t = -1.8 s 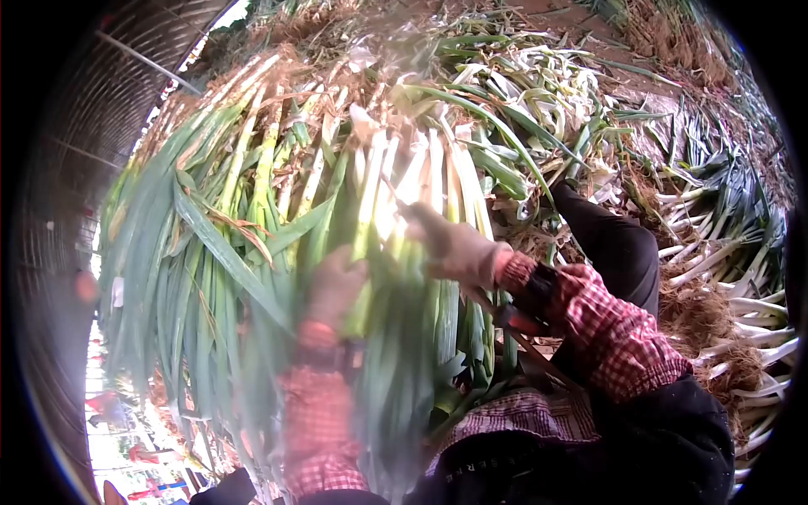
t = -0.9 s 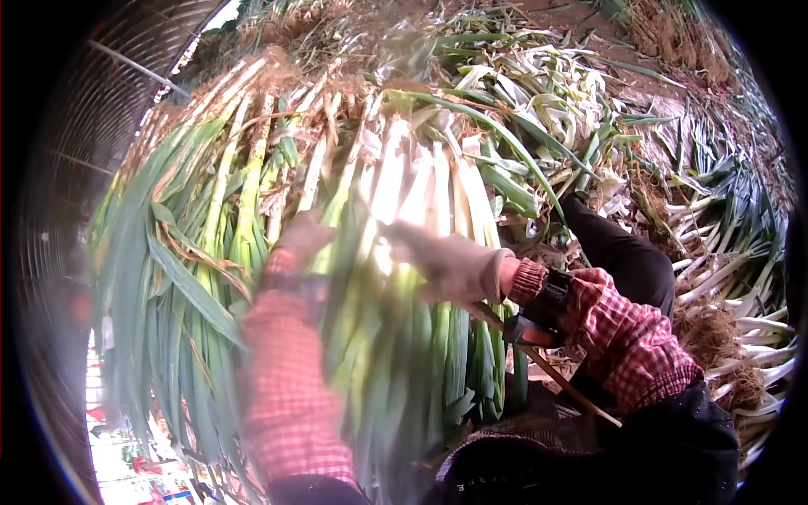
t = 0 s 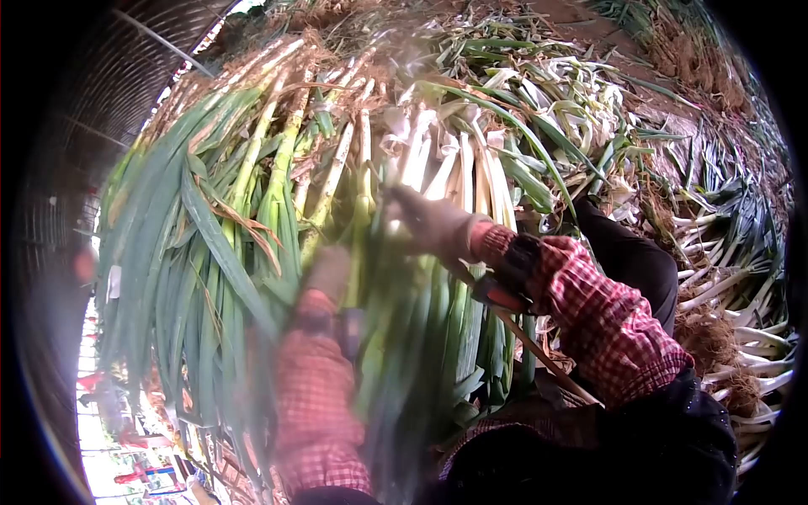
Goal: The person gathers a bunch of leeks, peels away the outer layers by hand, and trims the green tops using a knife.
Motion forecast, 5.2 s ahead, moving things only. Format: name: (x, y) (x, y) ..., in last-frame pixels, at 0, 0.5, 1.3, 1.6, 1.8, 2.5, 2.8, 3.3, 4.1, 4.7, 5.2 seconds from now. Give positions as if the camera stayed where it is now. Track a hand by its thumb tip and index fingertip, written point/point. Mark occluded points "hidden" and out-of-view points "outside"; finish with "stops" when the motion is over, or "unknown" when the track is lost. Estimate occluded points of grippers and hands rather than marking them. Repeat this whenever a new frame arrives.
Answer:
air nozzle tool with hose: (399, 202) (401, 215) (400, 251) (365, 247) (372, 188) (398, 312) (401, 333) (376, 254) (436, 172) (419, 166) (416, 182)
slender pale green leek: (362, 217) (369, 219) (362, 241) (366, 241) (366, 241) (366, 241) (366, 241) (366, 241) hidden hidden hidden
leek with yellowish stem: (318, 217) (318, 217) (318, 217) (318, 217) (317, 219) (325, 242) (325, 255) (330, 256) (347, 253) (359, 228) (374, 229)
left hand: (339, 258)/(342, 258) (342, 261)/(346, 258) (358, 262)/(354, 265) (306, 262)/(303, 255) (312, 262)/(305, 253) (331, 253)/(325, 256) (312, 254)/(320, 260) (325, 261)/(332, 265) (347, 266)/(337, 273) (370, 263)/(335, 246) (374, 263)/(333, 245)
right hand: (401, 244)/(393, 191) (416, 256)/(402, 206) (420, 297)/(389, 240) (382, 282)/(356, 237) (367, 221)/(364, 180) (423, 373)/(393, 303) (420, 374)/(390, 313) (395, 312)/(378, 247) (433, 227)/(428, 176) (419, 207)/(412, 164) (418, 213)/(417, 172)

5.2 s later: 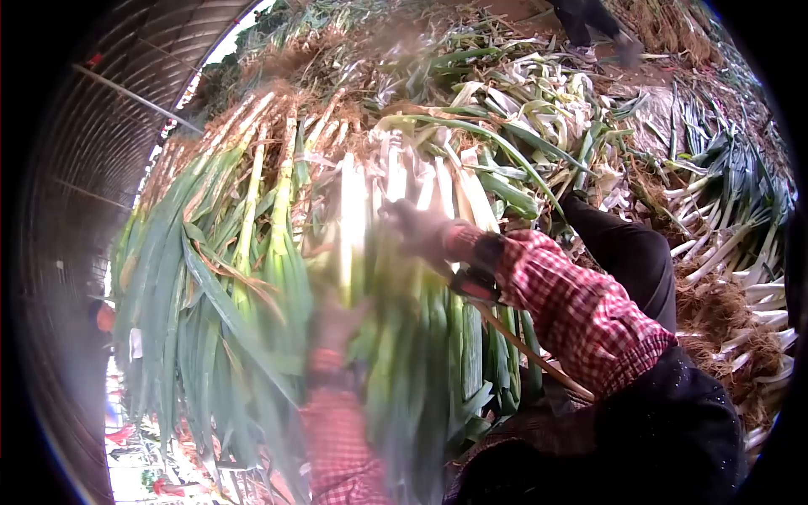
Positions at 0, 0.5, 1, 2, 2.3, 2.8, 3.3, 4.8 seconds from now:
air nozzle tool with hose: (396, 216) (393, 259) (437, 333) (363, 248) (340, 224) (376, 266) (387, 217) (373, 296)
thin white-stemmed leek: (323, 263) (321, 264) (334, 277) (348, 268) (348, 268) (348, 268) hidden hidden
thick yellow-green leek: (279, 230) (279, 230) (279, 230) (290, 216) (309, 226) (326, 256) (341, 287) hidden
left hand: (371, 298)/(332, 287) (344, 296)/(334, 286) (348, 299)/(343, 289) (306, 230)/(282, 217) (320, 253)/(295, 246) (341, 313)/(310, 282) (355, 335)/(331, 311) (272, 290)/(249, 288)
right hand: (403, 246)/(397, 206) (415, 294)/(388, 248) (463, 378)/(421, 312) (383, 287)/(357, 240) (358, 276)/(340, 223) (398, 311)/(377, 258) (389, 242)/(369, 201) (392, 341)/(362, 271)

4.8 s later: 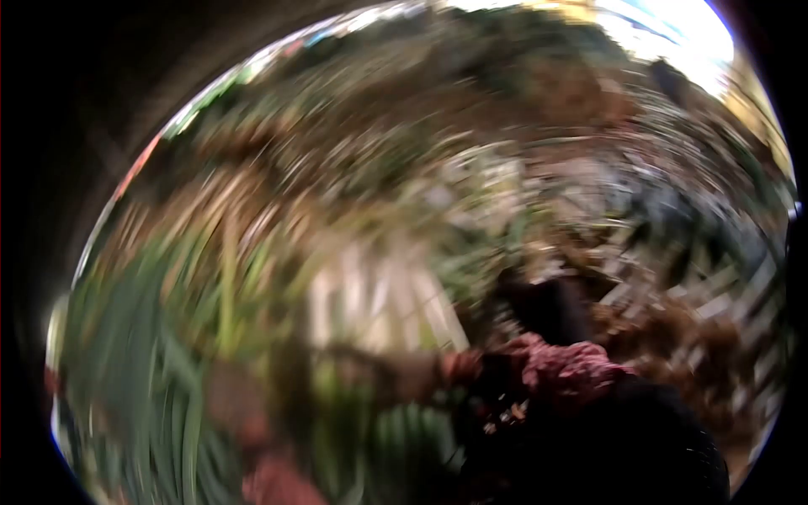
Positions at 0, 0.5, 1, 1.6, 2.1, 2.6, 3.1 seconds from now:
air nozzle tool with hose: (360, 366) hidden hidden (476, 348) (464, 354) (452, 361) (376, 388)
slim yellow-green leek: (227, 309) hidden hidden (283, 360) (288, 368) (287, 371) (291, 356)

